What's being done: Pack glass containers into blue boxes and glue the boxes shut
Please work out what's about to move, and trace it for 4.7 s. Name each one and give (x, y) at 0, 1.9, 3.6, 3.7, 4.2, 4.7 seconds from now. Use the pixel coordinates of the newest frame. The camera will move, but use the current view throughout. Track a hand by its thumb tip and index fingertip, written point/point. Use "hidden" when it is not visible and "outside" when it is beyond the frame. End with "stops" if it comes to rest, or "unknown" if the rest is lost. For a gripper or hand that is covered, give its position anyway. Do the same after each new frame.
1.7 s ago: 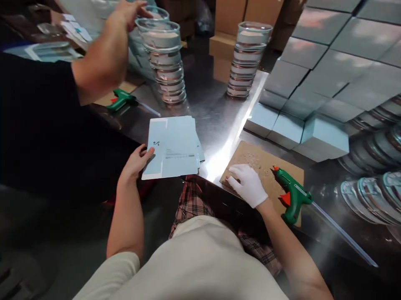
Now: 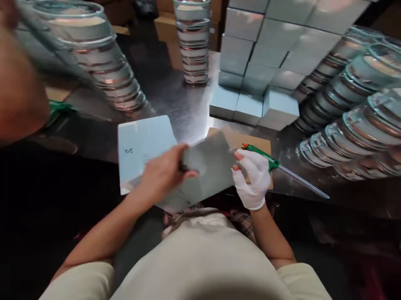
green hot glue gun: (262, 157) (262, 157) (272, 186) (281, 181) (265, 161) (265, 161)
light blue cardboard box: (199, 172) (239, 194) (231, 188) (230, 188) (231, 189) (229, 199)
left hand: (191, 171)/(179, 149) (226, 210)/(223, 194) (226, 186)/(222, 177) (221, 184)/(218, 176) (220, 187)/(219, 178) (219, 187)/(218, 182)
right hand: (236, 169)/(235, 157) (262, 192)/(272, 183) (257, 195)/(262, 199) (265, 186)/(266, 191) (257, 165)/(256, 163) (246, 197)/(240, 187)

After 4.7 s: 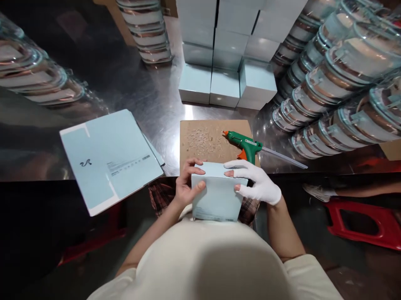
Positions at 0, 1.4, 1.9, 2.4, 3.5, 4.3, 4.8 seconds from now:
green hot glue gun: (244, 144) (244, 144) (244, 144) (244, 144) (244, 144) (248, 145) (282, 163)
light blue cardboard box: (217, 192) hidden hidden (226, 181) (209, 163) (204, 159) (219, 174)
glass container with lid: (387, 107) hidden outside (340, 167) (210, 166) hidden hidden

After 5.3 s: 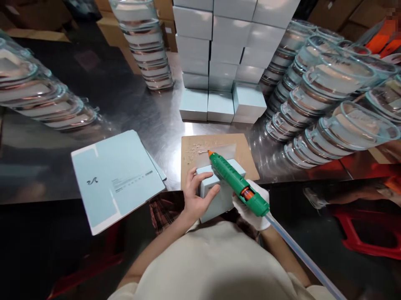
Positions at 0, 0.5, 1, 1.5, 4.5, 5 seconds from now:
green hot glue gun: (258, 162) (245, 156) stops
light blue cardboard box: (216, 192) (213, 190) (215, 196) (213, 195) (222, 99) (222, 99)
light blue cardboard box: (116, 179) (116, 179) (116, 179) (116, 179) (206, 210) (221, 185)
left hand: (215, 184)/(210, 177) (203, 185)/(197, 177) (202, 185)/(188, 169) (199, 177)/(195, 176) (195, 218)/(195, 197) (206, 210)/(203, 188)

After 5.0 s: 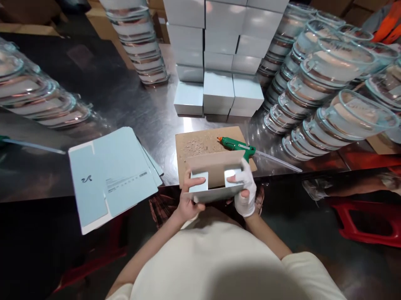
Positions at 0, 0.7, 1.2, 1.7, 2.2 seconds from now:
green hot glue gun: (238, 147) (239, 149) (262, 164) (249, 156) (241, 151)
light blue cardboard box: (216, 178) (204, 184) (210, 182) (209, 186) (207, 186)
left hand: (202, 203)/(200, 182) (193, 189)/(192, 183) (207, 177)/(204, 171) (209, 180)/(207, 174) (197, 182)/(195, 175)
right hand: (233, 181)/(227, 165) (241, 162)/(246, 164) (249, 174)/(247, 178) unknown

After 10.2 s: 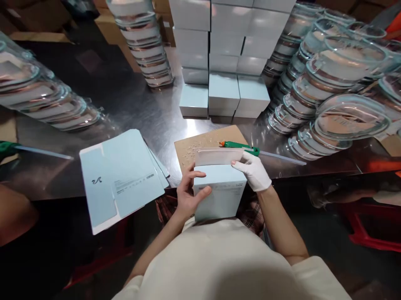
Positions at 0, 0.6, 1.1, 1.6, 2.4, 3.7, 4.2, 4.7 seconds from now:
light blue cardboard box: (219, 187) (214, 193) (193, 168) (191, 84) stops
light blue cardboard box: (121, 179) (121, 179) (121, 179) (121, 179) (196, 181) (206, 186) (215, 206) (224, 180)
light blue flat box blank: hidden hidden hidden hidden (117, 175) (116, 168) (132, 173) (132, 173)
left hand: (209, 185)/(199, 174) (207, 181)/(202, 178) (154, 154)/(156, 148) (97, 177)/(70, 168) (178, 182)/(175, 176) (91, 154)/(69, 165) (219, 223)/(214, 179) (215, 201)/(206, 181)
right hand: (232, 160)/(227, 153) (231, 185)/(223, 176) (213, 187)/(210, 189) (196, 90)/(192, 82) (219, 155)/(215, 144) (238, 163)/(240, 160) (251, 189)/(225, 200) (239, 194)/(257, 165)

